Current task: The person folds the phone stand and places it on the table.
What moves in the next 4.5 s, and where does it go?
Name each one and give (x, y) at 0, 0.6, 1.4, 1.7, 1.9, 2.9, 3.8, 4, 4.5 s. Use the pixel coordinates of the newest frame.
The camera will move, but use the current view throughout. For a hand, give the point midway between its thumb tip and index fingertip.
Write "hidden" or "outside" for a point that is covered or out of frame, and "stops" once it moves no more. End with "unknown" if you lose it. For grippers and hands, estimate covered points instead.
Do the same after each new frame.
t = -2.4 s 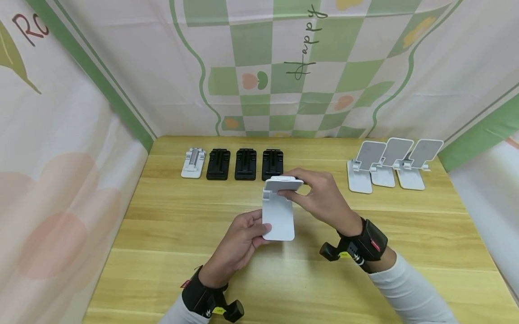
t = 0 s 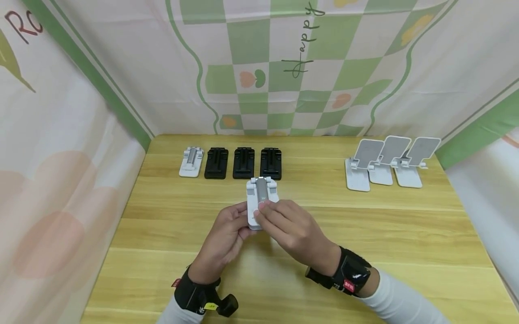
white folding phone stand: (261, 202) (264, 201) (267, 203) (268, 204) (268, 204) (262, 205) (209, 182) (198, 184) (187, 188)
left hand: (264, 205) (264, 203) (265, 206) (262, 202) (265, 203) (261, 205) (242, 208) (230, 206) (225, 205)
right hand: (268, 215) (274, 213) (286, 203) (286, 204) (286, 204) (281, 206) (229, 188) (219, 189) (205, 190)

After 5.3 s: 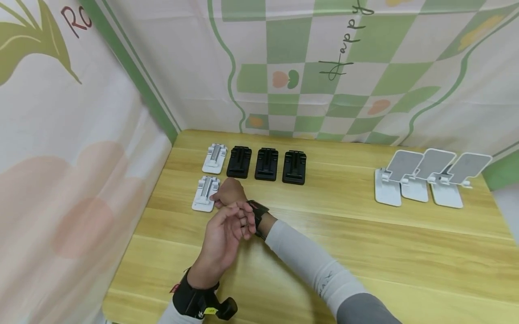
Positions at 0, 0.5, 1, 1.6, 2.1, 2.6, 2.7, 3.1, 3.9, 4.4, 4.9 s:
white folding phone stand: (394, 177) (394, 177) (394, 177) (390, 179) (387, 178) (352, 183) (341, 191) (319, 206) (306, 206) stops
left hand: (252, 210) (255, 210) (261, 211) (264, 211) (267, 212) (286, 213) (294, 213) (306, 221) (302, 221) stops
right hand: (222, 200) (265, 163) (385, 140) (406, 165) (401, 163) (370, 164) (359, 169) (334, 185) (316, 189) stops

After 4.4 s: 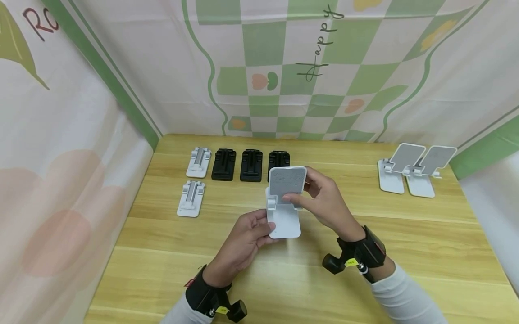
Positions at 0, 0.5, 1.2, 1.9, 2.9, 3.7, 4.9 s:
white folding phone stand: (285, 202) (284, 205) (286, 208) (285, 207) (274, 206) (272, 202) (278, 205)
left hand: (283, 218) (284, 220) (286, 221) (286, 220) (277, 211) (271, 207) (274, 204)
right hand: (296, 187) (295, 188) (296, 184) (294, 184) (286, 205) (303, 187) (295, 207)

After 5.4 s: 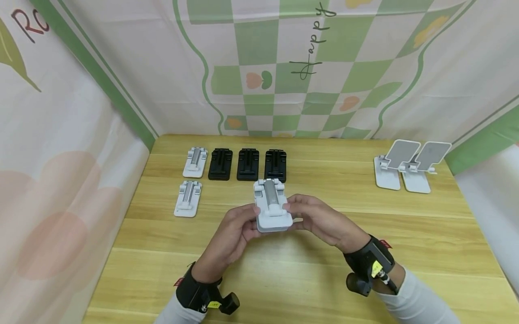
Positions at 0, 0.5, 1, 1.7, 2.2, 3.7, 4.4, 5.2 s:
white folding phone stand: (272, 205) (271, 206) (271, 207) (236, 204) (221, 205) (217, 203) (217, 204) (213, 206)
left hand: (270, 206) (269, 209) (269, 208) (235, 208) (221, 208) (223, 211) (222, 212) (241, 205)
right hand: (290, 208) (290, 210) (290, 211) (299, 210) (305, 213) (308, 220) (318, 211) (408, 143)

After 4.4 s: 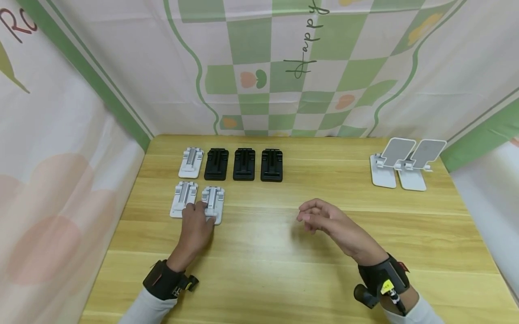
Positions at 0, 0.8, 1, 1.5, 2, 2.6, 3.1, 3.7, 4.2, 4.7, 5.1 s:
white folding phone stand: (390, 163) (386, 163) (386, 164) (384, 165) (340, 175) (291, 210) (284, 212) stops
left hand: (218, 212) (236, 205) (243, 208) (255, 213) (267, 211) (285, 214) (282, 216) stops
right hand: (314, 211) (403, 142) (406, 148) (403, 149) (362, 159) (310, 193) (296, 197) (292, 198) (291, 199) (293, 195) (294, 191)

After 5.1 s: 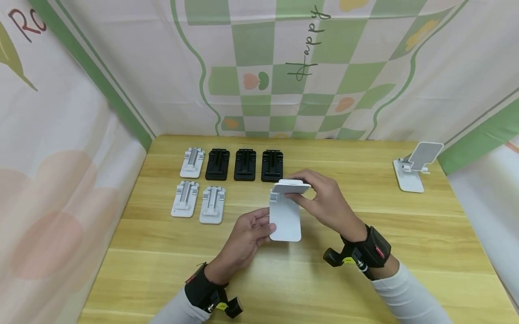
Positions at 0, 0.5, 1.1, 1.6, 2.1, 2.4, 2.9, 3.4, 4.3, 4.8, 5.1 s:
white folding phone stand: (285, 209) (285, 209) (276, 207) (273, 204) (272, 202) (273, 204) (273, 205) (274, 207) (268, 199) (250, 202) (248, 203)
left hand: (283, 218) (284, 217) (278, 212) (273, 208) (269, 206) (269, 207) (270, 204) (270, 206) (242, 196) (239, 193) (236, 193)
right hand: (295, 190) (293, 190) (284, 202) (280, 205) (296, 199) (293, 205) (292, 207) (292, 209) (286, 204) (266, 206) (262, 206)

